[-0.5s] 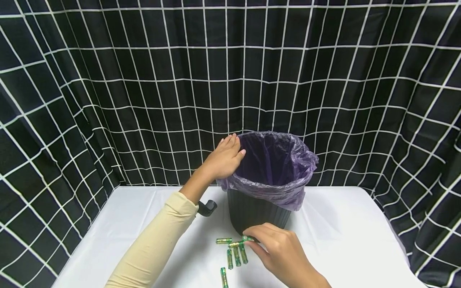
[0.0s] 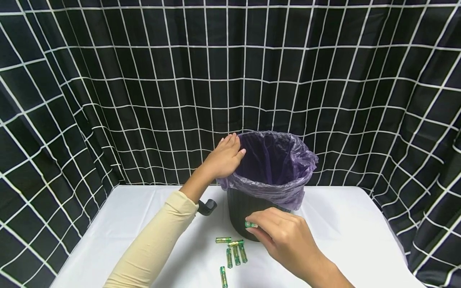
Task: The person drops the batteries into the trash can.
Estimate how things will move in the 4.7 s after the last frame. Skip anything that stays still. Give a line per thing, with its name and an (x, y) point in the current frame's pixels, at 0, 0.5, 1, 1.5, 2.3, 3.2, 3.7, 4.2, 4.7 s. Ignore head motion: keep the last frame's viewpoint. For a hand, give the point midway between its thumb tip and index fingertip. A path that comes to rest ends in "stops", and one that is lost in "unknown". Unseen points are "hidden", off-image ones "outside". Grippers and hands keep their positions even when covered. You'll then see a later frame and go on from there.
green and gold battery: (251, 225) (256, 206) (257, 184) (263, 166) (265, 158) hidden hidden hidden hidden
right hand: (255, 218) (260, 201) (263, 179) (268, 163) (271, 154) (272, 163) (270, 178) (268, 195) (262, 214)

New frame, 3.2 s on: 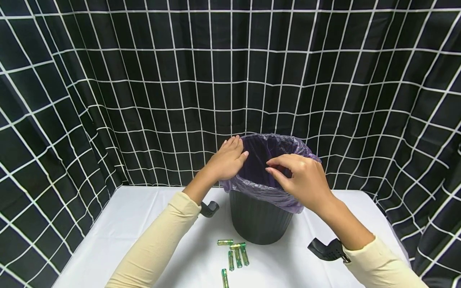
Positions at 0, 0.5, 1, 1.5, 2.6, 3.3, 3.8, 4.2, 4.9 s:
right hand: (275, 165) (273, 180) (270, 198) (264, 216) (253, 240) (252, 247) (252, 250) (257, 252) (259, 247)

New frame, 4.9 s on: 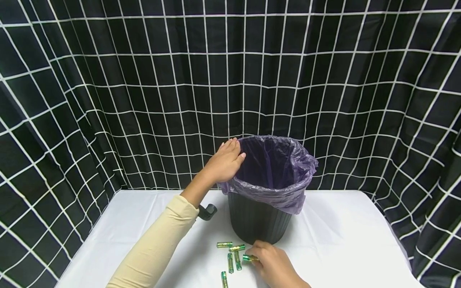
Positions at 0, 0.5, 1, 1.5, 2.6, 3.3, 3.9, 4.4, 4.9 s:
green and gold battery: (251, 258) (251, 251) (252, 240) (254, 220) (260, 182) (263, 169) (265, 163) hidden hidden
right hand: (257, 249) (259, 241) (261, 230) (265, 212) (270, 176) (273, 166) (274, 161) (273, 163) (271, 171)

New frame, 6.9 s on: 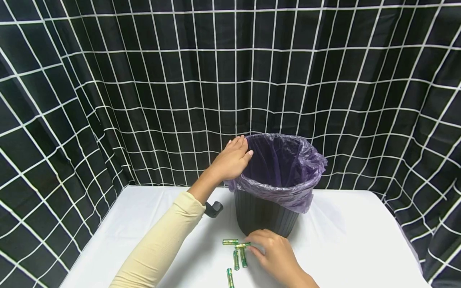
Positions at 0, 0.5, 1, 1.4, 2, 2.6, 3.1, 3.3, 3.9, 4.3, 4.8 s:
green and gold battery: (243, 246) (241, 246) (242, 247) (244, 249) (250, 252) (252, 247) (256, 236) (261, 232) (280, 218) (285, 199) (282, 180)
right hand: (255, 236) (252, 239) (254, 241) (256, 246) (261, 247) (265, 241) (269, 231) (274, 229) (291, 216) (297, 198) (293, 180)

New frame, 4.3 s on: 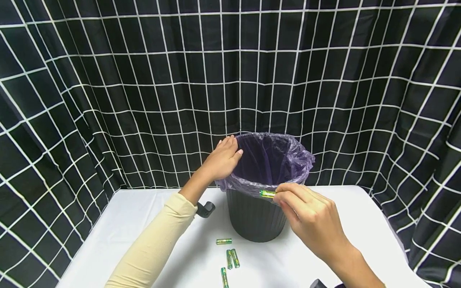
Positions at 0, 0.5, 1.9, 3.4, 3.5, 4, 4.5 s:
green and gold battery: (269, 194) (267, 177) (263, 182) hidden hidden hidden hidden
right hand: (284, 194) (280, 177) (275, 162) (270, 208) (266, 215) (254, 231) (247, 241)

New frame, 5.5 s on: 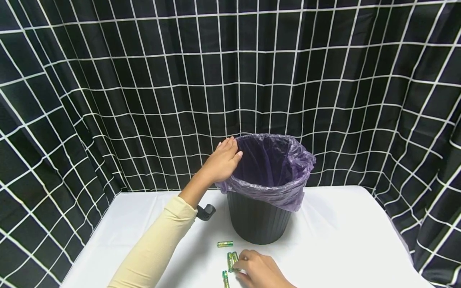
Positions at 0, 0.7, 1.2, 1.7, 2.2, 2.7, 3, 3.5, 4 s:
green and gold battery: (236, 261) (239, 270) (239, 257) (243, 242) (246, 227) (249, 205) (251, 193) (254, 178) (255, 168)
right hand: (246, 260) (254, 259) (255, 248) (259, 233) (263, 222) (267, 204) (267, 192) (269, 179) (271, 170)

